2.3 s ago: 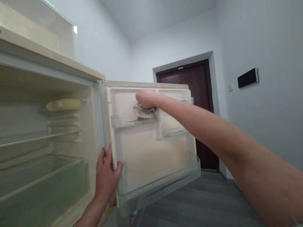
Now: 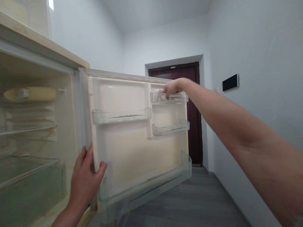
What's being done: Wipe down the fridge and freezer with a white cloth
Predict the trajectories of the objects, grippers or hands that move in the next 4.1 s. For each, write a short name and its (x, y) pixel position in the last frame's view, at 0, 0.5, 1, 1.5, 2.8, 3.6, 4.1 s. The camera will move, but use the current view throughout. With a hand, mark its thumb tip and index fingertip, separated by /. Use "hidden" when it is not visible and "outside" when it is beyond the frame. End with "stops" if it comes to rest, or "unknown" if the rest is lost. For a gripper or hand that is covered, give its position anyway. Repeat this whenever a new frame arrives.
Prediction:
white cloth: (180, 91) (197, 83) (172, 115) (164, 114) (145, 130) (114, 178) (127, 144)
white fridge door with clear shelves: (141, 140) (140, 140) (139, 137) (139, 136) (145, 136) (146, 131) (144, 132)

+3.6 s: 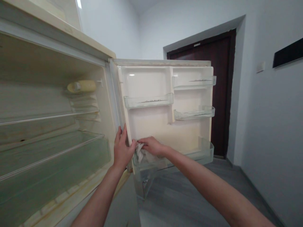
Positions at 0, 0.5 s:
white cloth: (142, 153) (150, 127)
right hand: (141, 148)/(137, 147) (148, 123)/(142, 121)

